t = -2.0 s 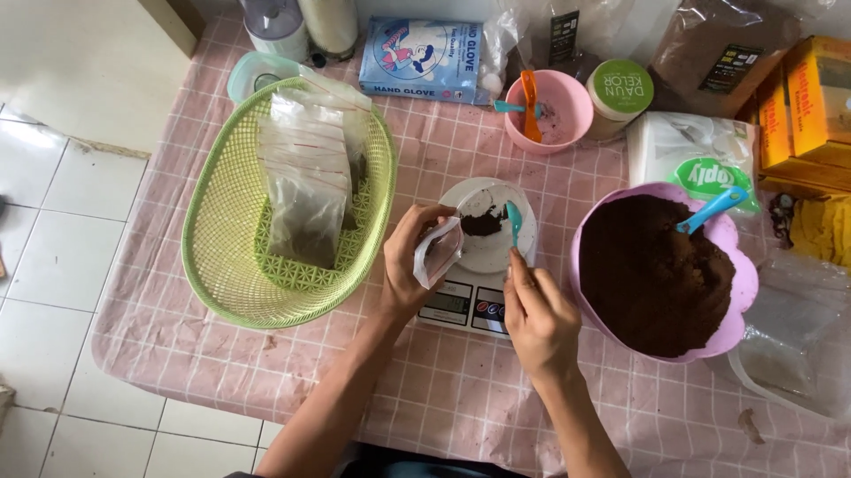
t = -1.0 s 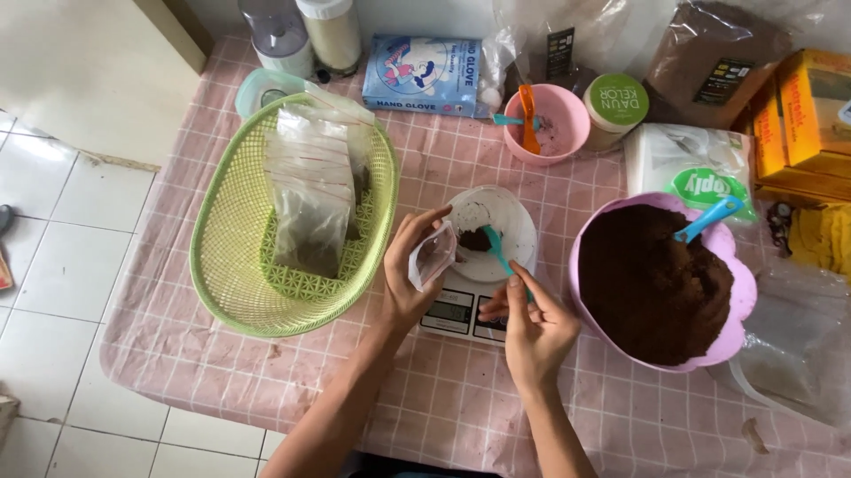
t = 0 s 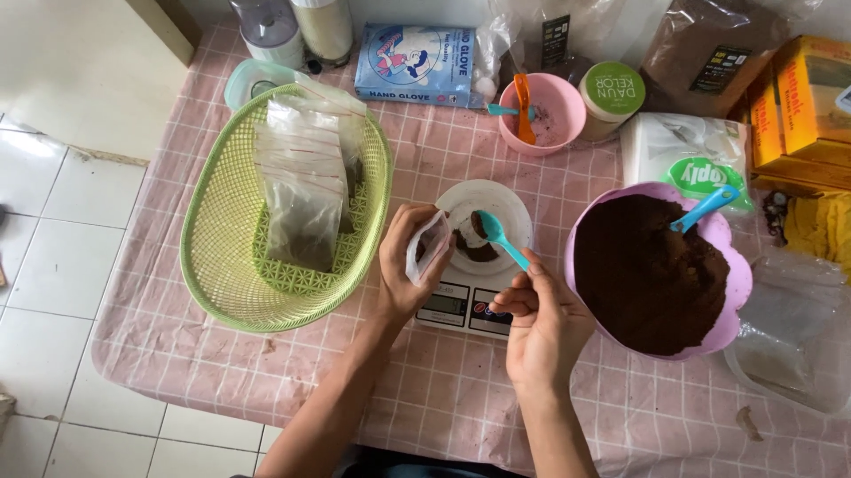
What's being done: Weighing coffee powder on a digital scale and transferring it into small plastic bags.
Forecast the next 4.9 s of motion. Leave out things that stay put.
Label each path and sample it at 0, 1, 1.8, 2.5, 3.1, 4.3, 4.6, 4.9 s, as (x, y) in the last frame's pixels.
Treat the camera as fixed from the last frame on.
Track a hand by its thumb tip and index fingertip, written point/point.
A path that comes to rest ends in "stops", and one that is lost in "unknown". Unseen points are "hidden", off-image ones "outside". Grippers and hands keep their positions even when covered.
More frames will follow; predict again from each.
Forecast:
teal plastic spoon: (508, 247) (431, 245) (497, 230) (485, 240) (479, 241) (480, 255) (501, 244) (488, 266)
left hand: (453, 237)/(443, 215) (458, 260)/(442, 220) (452, 237)/(443, 210) stops
right hand: (534, 270)/(531, 253) (442, 263)/(424, 254) (510, 241)/(496, 237) (503, 259)/(488, 250) (499, 262)/(482, 257) (492, 285)/(479, 274) (511, 274)/(505, 262) (497, 286)/(496, 270)

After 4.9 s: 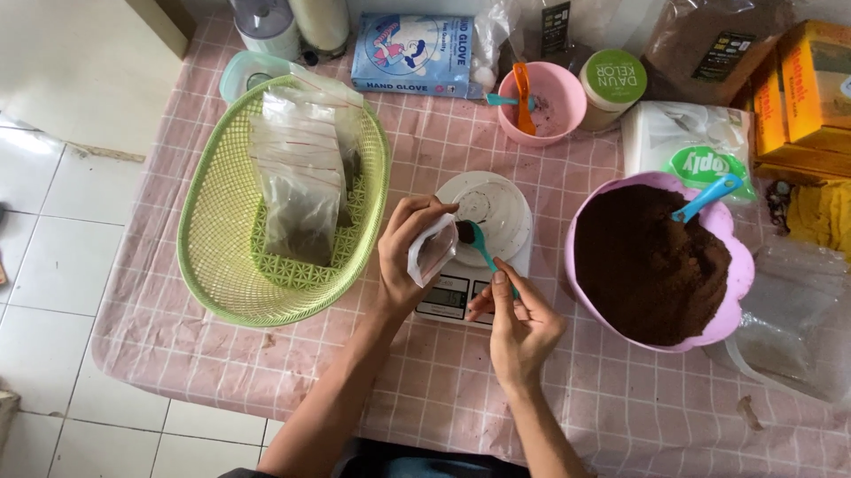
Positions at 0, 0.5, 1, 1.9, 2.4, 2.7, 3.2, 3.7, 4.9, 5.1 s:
teal plastic spoon: (488, 259) (480, 249) (509, 249) (469, 263) (423, 240) (479, 237) (557, 227) (501, 239) (496, 259) (489, 258)
left hand: (449, 228)/(455, 206) (452, 231)/(461, 205) (454, 228)/(448, 204) (454, 258)/(442, 219) (457, 256)/(440, 222) (460, 236)/(439, 221) (456, 240)/(439, 214) (461, 237)/(448, 203) (455, 236)/(459, 214) (452, 237)/(457, 214)
right hand: (497, 279)/(496, 263) (501, 271)/(494, 257) (532, 277)/(530, 259) (493, 270)/(479, 258) (440, 256)/(426, 255) (505, 239)/(488, 230) (589, 234)/(573, 226) (521, 249)/(508, 242) (511, 272)/(500, 261) (511, 272)/(500, 262)

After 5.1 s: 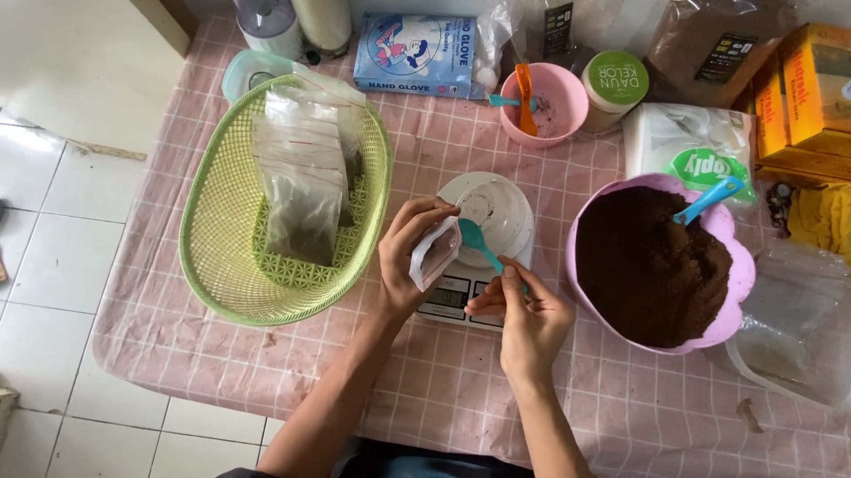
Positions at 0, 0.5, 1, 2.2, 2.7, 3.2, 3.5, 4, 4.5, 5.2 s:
teal plastic spoon: (489, 255) (520, 243) (504, 258) (725, 301) stops
small clear zip bag: (435, 252) (441, 240) (446, 246) (585, 191) (605, 187) (597, 179) (594, 180) (607, 192) (603, 186) (653, 219)
clear plastic cup: (485, 211) (485, 211) (485, 211) (627, 208) (651, 206) (654, 192) (654, 196) (655, 219) (665, 213) (704, 207)
left hand: (453, 234)/(458, 211) (463, 241)/(456, 204) (468, 252)/(468, 209) (608, 217)/(615, 185) (625, 213)/(632, 183) (623, 202)/(621, 187) (619, 203)/(614, 192) (628, 214)/(647, 184) (621, 212)/(636, 173) (655, 240)/(661, 175)
right hand: (512, 269)/(501, 260) (546, 271)/(538, 252) (523, 278)/(514, 257) (767, 298)/(820, 254) (707, 292)/(795, 212) (689, 272)/(793, 209) (702, 270)/(810, 202) (760, 233)/(737, 183) (725, 269)/(788, 171) (721, 267)/(740, 129)

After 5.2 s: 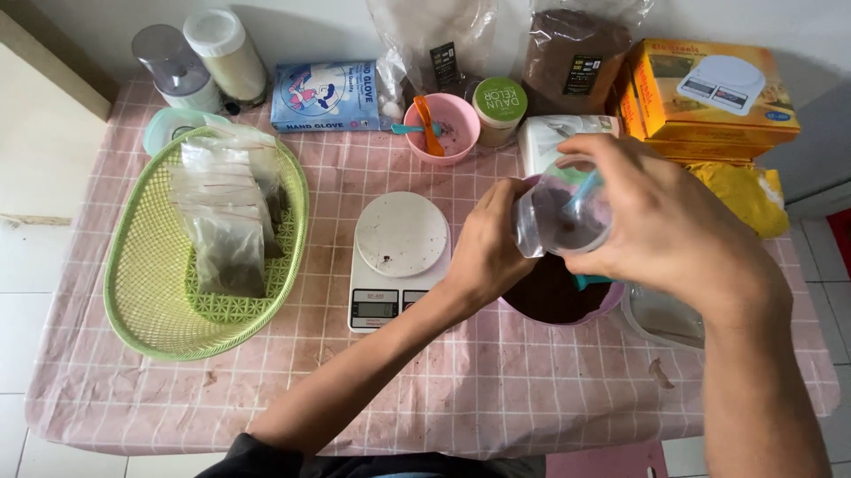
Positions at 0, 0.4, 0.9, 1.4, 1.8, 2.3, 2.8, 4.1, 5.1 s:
small clear zip bag: (533, 223) (525, 218) (409, 228) (347, 245) (384, 242) (428, 243) (446, 246) (261, 286) (209, 277)
clear plastic cup: (573, 208) (549, 208) (501, 205) (414, 224) (419, 232) stops
left hand: (539, 241)/(530, 186) (536, 234)/(519, 190) (439, 234)/(414, 183) (328, 232)/(346, 177) (350, 210)/(359, 206) (428, 229)/(423, 222) (430, 232)/(427, 228) (240, 260)/(234, 249) (197, 258)/(187, 244)
right hand: (586, 256)/(571, 143) (572, 231)/(528, 162) (455, 230)/(516, 153) (398, 273)/(417, 193) (385, 259)/(400, 250) (429, 242)/(439, 244) (450, 248)/(457, 241) (292, 263)/(289, 252) (218, 259)/(218, 246)

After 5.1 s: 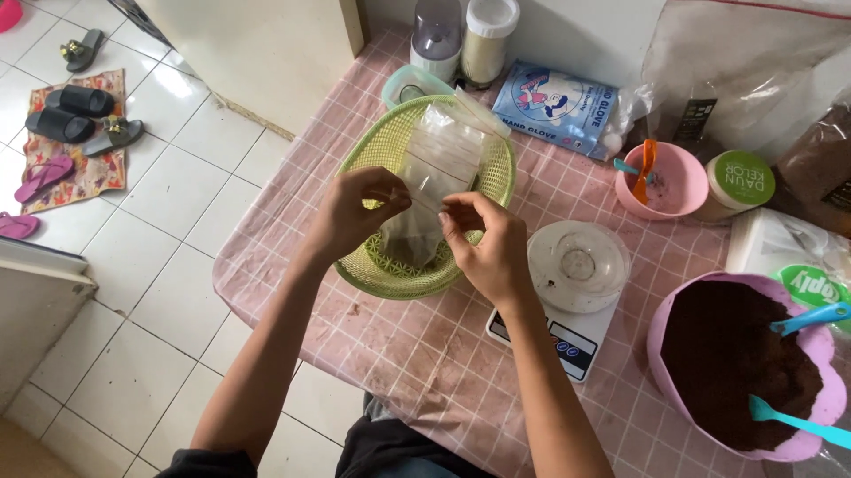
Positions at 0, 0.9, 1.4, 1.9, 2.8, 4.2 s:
stack of filled zip bags: (436, 166) (436, 166) (439, 188) (436, 197) (432, 202) (419, 203)
filled clear zip bag: (471, 129) (471, 129) (471, 129) (459, 139) (462, 140) (453, 147)
left hand: (411, 204)/(408, 189) (409, 204)/(401, 182) (410, 212)/(396, 158) (421, 206)/(406, 159) (422, 208)/(417, 183) (413, 208)/(403, 176)
right hand: (441, 215)/(445, 204) (452, 183)/(454, 184) (471, 180)/(476, 174) (486, 159)/(489, 139) (481, 153)/(491, 138) (482, 140)/(484, 141)

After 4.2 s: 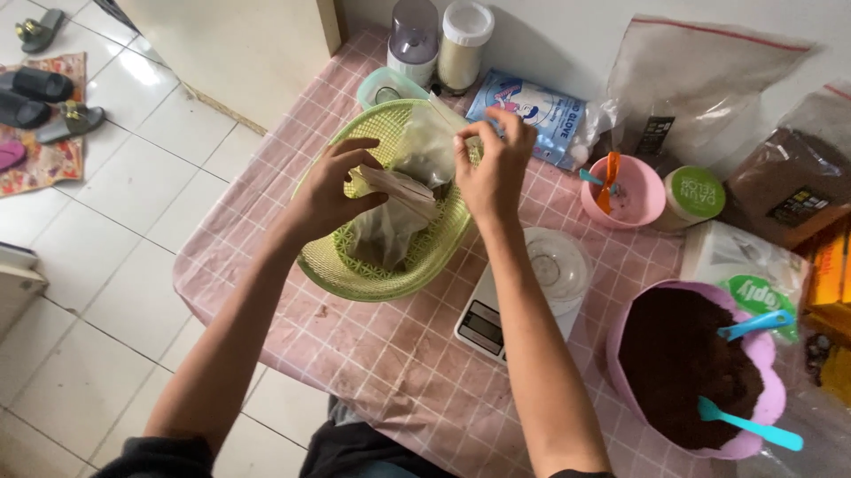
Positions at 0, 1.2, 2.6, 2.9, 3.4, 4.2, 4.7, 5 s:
small clear zip bag: (388, 228) (411, 213) (423, 201) stops
clear plastic cup: (551, 267) (551, 267) (551, 267) (551, 267) (551, 267) (551, 267) (561, 261) (564, 251)
stack of filled zip bags: (398, 197) (423, 175) (437, 164) stops
filled clear zip bag: (433, 143) (467, 120) stops
left hand: (391, 201)/(383, 169) (409, 167)/(389, 109) (521, 212)/(544, 200) (528, 200)/(545, 197) (509, 203)/(536, 202) (505, 209)/(535, 208) (508, 207)/(536, 209) (537, 220)/(554, 208)
right hand: (461, 138)/(463, 139) (523, 168)/(502, 162) (798, 427)/(830, 421) (549, 347)/(542, 335) (528, 348)/(524, 330) (527, 330)/(523, 331) (567, 298)/(581, 272) (564, 289)/(567, 273)

